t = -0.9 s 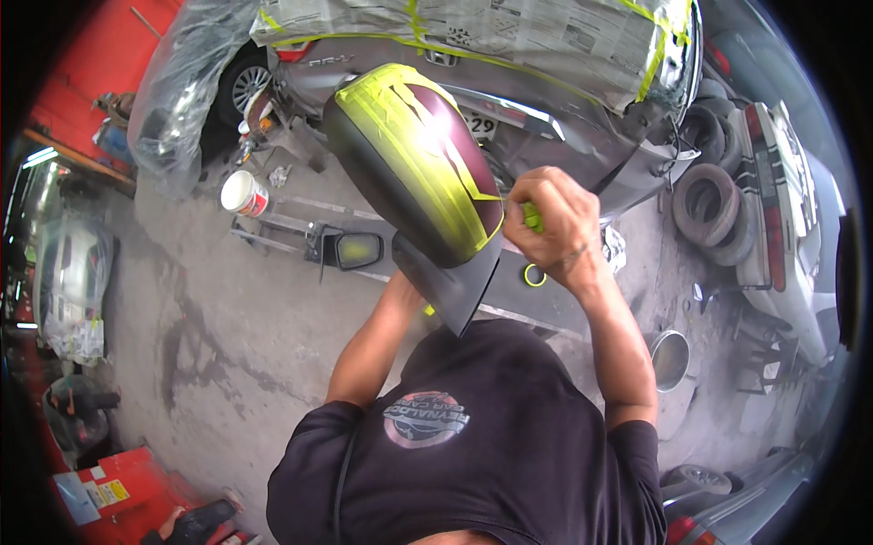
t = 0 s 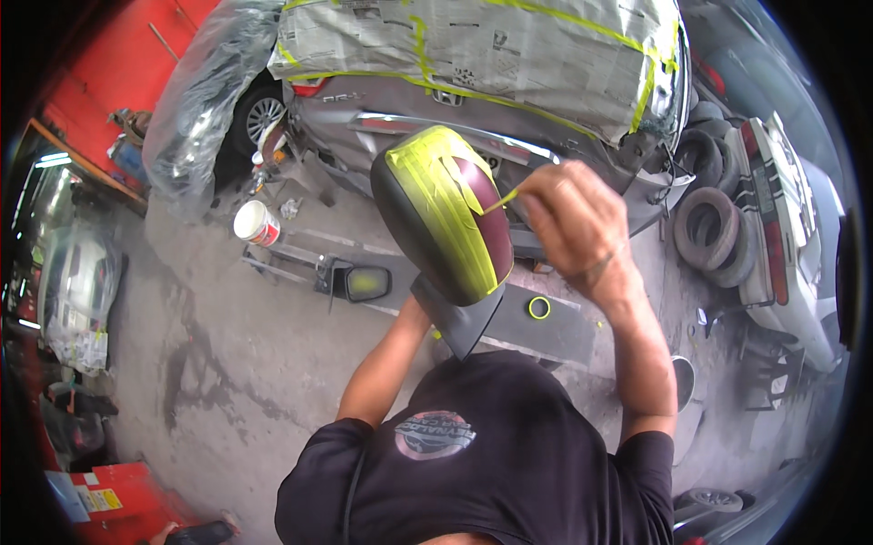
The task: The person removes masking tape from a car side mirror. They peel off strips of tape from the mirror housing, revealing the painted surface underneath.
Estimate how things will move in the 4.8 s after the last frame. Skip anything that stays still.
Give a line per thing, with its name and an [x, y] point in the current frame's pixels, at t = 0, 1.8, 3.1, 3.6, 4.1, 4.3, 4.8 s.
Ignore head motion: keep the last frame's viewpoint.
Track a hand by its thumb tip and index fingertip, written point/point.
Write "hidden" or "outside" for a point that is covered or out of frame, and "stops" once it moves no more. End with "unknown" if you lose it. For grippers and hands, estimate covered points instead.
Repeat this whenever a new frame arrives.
maroon and black car side mirror with yellow tape: [443, 223] [424, 241] hidden hidden hidden hidden [441, 235]
crumpled wad of yellow-green masking tape: [516, 196] [534, 237] [552, 176] [545, 128] [537, 213] [507, 218] [508, 225]
left hand: [484, 261]/[486, 228] [453, 241]/[472, 223] unknown
right hand: [530, 202]/[529, 190] [514, 234]/[507, 222] [545, 131]/[530, 142] [539, 67]/[520, 78] [528, 165]/[534, 174] [501, 197]/[504, 192] [487, 220]/[486, 211]

